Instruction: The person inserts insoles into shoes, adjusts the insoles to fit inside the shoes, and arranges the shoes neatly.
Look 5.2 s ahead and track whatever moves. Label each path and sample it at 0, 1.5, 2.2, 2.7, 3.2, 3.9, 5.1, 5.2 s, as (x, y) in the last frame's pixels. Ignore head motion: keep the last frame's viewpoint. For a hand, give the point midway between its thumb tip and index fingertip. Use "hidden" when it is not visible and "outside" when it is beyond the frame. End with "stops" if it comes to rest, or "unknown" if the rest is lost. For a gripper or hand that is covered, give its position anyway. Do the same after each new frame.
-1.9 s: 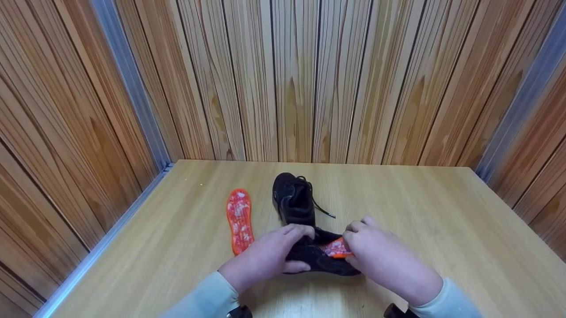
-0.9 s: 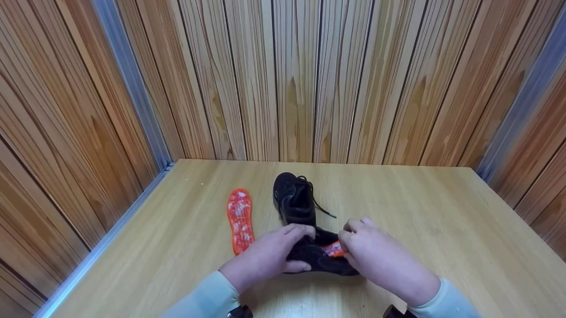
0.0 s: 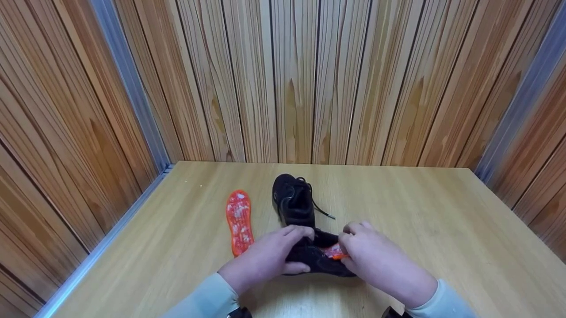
right hand: (348, 256) (345, 252) (342, 251) (342, 255) (339, 264) stops

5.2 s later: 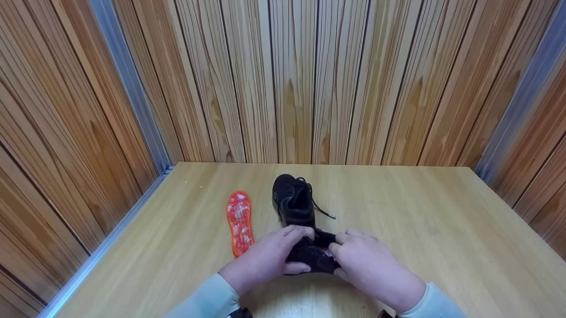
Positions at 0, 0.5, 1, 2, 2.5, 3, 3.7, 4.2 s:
right hand: (339, 265) (341, 267) (341, 268) (342, 266) (350, 269) (342, 265) stops

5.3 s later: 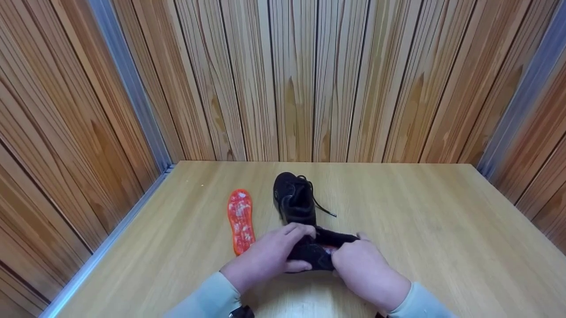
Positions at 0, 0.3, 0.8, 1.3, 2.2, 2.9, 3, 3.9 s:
right hand: (344, 271) (342, 269) (340, 267) (342, 267) (341, 267) (332, 263) stops

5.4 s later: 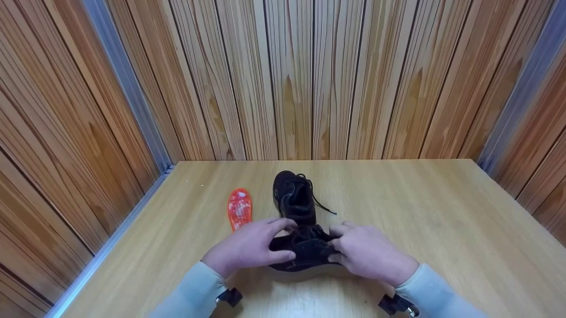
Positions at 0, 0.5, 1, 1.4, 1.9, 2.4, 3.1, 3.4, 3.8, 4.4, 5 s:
black lace-up shoe: (311, 253) (311, 253) (311, 252) (311, 249) (313, 244) (314, 237) (318, 224) (320, 220) (325, 210) (333, 203) (340, 198)
left hand: (300, 238) (278, 232) (269, 233) (267, 235) (266, 236) stops
right hand: (334, 256) (335, 257) (335, 255) (336, 253) (337, 248) (339, 242) (343, 230) (345, 226) (351, 217) (359, 213) (365, 210)

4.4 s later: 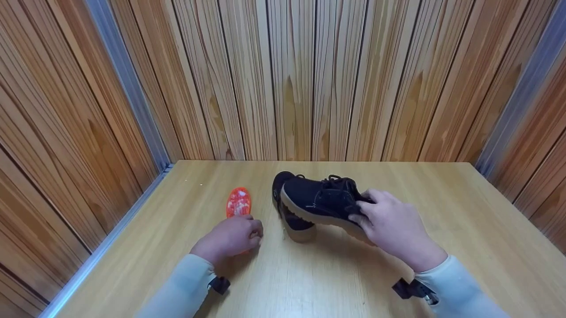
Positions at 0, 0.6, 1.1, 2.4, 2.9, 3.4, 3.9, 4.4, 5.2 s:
black lace-up shoe: (333, 204) (339, 200) (348, 197) (371, 200) (376, 202) stops
right hand: (358, 215) (364, 211) (369, 210) (386, 210) (391, 211) stops

